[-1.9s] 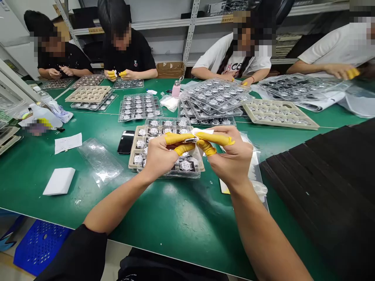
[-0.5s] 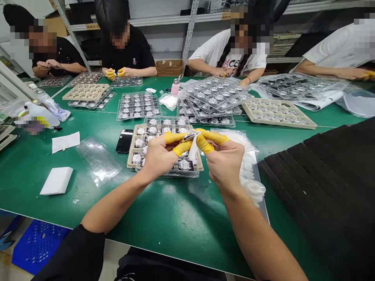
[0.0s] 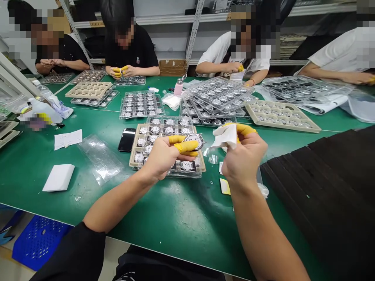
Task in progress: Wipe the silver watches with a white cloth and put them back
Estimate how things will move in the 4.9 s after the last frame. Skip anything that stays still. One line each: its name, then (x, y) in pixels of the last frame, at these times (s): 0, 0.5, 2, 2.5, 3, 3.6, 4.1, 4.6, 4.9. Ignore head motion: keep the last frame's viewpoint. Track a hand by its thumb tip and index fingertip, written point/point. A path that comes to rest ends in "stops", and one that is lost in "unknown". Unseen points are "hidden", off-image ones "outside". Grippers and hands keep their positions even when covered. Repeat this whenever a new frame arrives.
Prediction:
white cloth: (225, 136) (211, 145) (205, 143) (205, 145) (198, 143) (203, 144) (200, 147) (218, 138) (214, 137)
silver watch: (193, 142) (193, 143) (196, 146) (195, 145) (190, 140) (193, 145) (192, 144) (169, 140) (167, 139)
left hand: (201, 144)/(194, 143) (202, 146)/(192, 143) (193, 156)/(200, 148) (206, 150)/(195, 145) (199, 145)/(188, 140) (204, 152)/(193, 145) (200, 148)/(190, 144) (173, 139)/(171, 136) (169, 139)/(167, 136)
right hand: (220, 133)/(221, 129) (206, 140)/(205, 134) (210, 152)/(206, 147) (206, 150)/(208, 145) (201, 138)/(204, 136) (206, 150)/(203, 147) (202, 148)/(203, 142) (213, 137)/(220, 132) (212, 133)/(218, 132)

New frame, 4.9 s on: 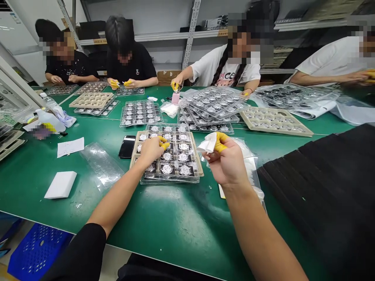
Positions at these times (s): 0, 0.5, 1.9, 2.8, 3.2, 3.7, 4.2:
white cloth: (208, 144) (203, 153) (203, 147) (212, 139) (214, 142) (214, 153) (202, 142)
silver watch: (166, 145) (168, 140) (180, 140) (171, 143) (167, 146) stops
silver watch: (153, 145) (153, 145) (153, 145) (153, 145) (153, 145) (152, 145) (189, 146)
left hand: (168, 146)/(166, 143) (182, 138)/(179, 135) (185, 139)/(177, 137) (175, 143)/(173, 137) (165, 143)/(161, 137) (156, 143)/(155, 140) (190, 151)/(195, 142)
right hand: (205, 140)/(211, 139) (204, 145)/(200, 146) (201, 141)/(206, 136) (218, 131)/(218, 130) (220, 135)/(225, 127) (218, 144)/(214, 142) (204, 149)/(205, 138)

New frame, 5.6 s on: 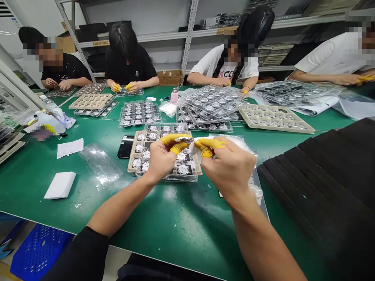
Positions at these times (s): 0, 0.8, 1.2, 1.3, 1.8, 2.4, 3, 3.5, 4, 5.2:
white cloth: (196, 147) (195, 141) (193, 141) (193, 143) (197, 150) (197, 148) (201, 159) (205, 169) (218, 151) (190, 148)
silver watch: (183, 140) (185, 140) (184, 149) (188, 147) (185, 143) (193, 148) (149, 145) stops
silver watch: (182, 137) (182, 137) (182, 137) (182, 137) (182, 137) (182, 137) (182, 137) (182, 138) (184, 143) (182, 145)
left hand: (191, 143)/(187, 138) (191, 147)/(190, 139) (184, 151)/(188, 145) (187, 149)/(189, 142) (192, 148)/(186, 141) (189, 154)/(193, 146) (151, 145)/(150, 142) (183, 137)/(178, 133) (189, 144)/(189, 138) (184, 147)/(189, 141)
right hand: (206, 147)/(199, 144) (200, 142)/(197, 137) (199, 151)/(189, 147) (199, 148)/(192, 143) (204, 147)/(199, 143) (206, 153)/(196, 144) unknown

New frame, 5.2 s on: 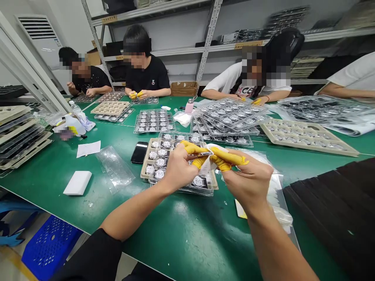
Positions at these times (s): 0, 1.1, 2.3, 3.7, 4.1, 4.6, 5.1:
white cloth: (209, 158) (215, 154) (222, 154) (212, 137) (209, 138) (211, 137) (207, 140)
silver watch: (200, 155) (208, 153) (215, 157) (213, 124) (211, 120) (211, 124) (209, 127)
left hand: (202, 157)/(208, 152) (196, 161)/(208, 151) (209, 162)/(216, 155) (200, 146)/(209, 139) (198, 144)/(208, 135) (198, 146)/(205, 139) (197, 147)/(205, 141)
right hand: (221, 159)/(213, 152) (221, 159)/(216, 151) (221, 159)/(222, 157) (214, 145)/(211, 140) (213, 146)/(209, 140) (214, 146)/(209, 139) (213, 151)/(205, 145)

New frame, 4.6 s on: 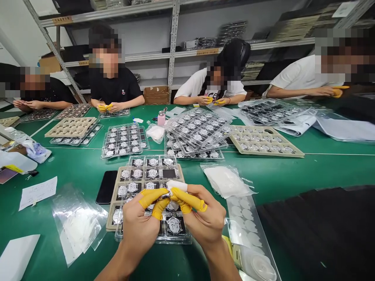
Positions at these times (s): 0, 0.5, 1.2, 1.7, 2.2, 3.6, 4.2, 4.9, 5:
white cloth: (177, 187) (173, 190) (174, 193) (171, 189) (176, 190) (203, 180) (235, 196) (225, 192) (223, 193)
silver watch: (168, 194) (165, 199) (165, 193) (167, 199) (173, 196) (136, 178) (169, 173) stops
left hand: (164, 199)/(170, 192) (163, 201)/(170, 195) (162, 198)/(164, 191) (160, 202)/(167, 195) (162, 204)/(171, 196) (142, 181)/(139, 168) (171, 175)/(170, 171) (162, 163)/(168, 161) (161, 165)/(166, 164)
right hand: (182, 196)/(174, 194) (181, 204)/(170, 201) (173, 195)/(172, 191) (172, 197)/(168, 193) (185, 198)/(174, 195) (208, 178)/(213, 174) (242, 188)/(250, 180) (230, 191)/(229, 179) (229, 192)/(228, 180)

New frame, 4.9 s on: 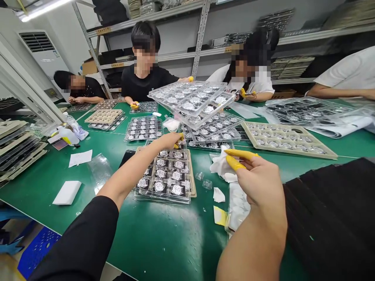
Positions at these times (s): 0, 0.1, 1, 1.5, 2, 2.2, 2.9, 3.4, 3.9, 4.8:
white cloth: (222, 163) (220, 163) (175, 146) (175, 150) (174, 156) (174, 157) (175, 157) (177, 150) stops
silver watch: (179, 145) (178, 145) (169, 153) (169, 155) (172, 154) (173, 153) (172, 153) stops
left hand: (174, 146)/(179, 145) (173, 147)/(177, 147) (170, 159)/(171, 153) (168, 157)/(171, 152) (170, 159)/(173, 153) (170, 158)/(173, 153) (171, 157)/(172, 152) (165, 161)/(173, 155) (169, 160)/(173, 155) (166, 159)/(171, 152)
right hand: (226, 161)/(227, 153) (224, 161)/(226, 154) (176, 156)/(173, 150) (177, 157)/(174, 151) (182, 157)/(177, 153) (181, 157)/(177, 151) (177, 155)/(179, 151) (183, 162)/(172, 155) (175, 158)/(171, 153) (181, 158)/(171, 153)

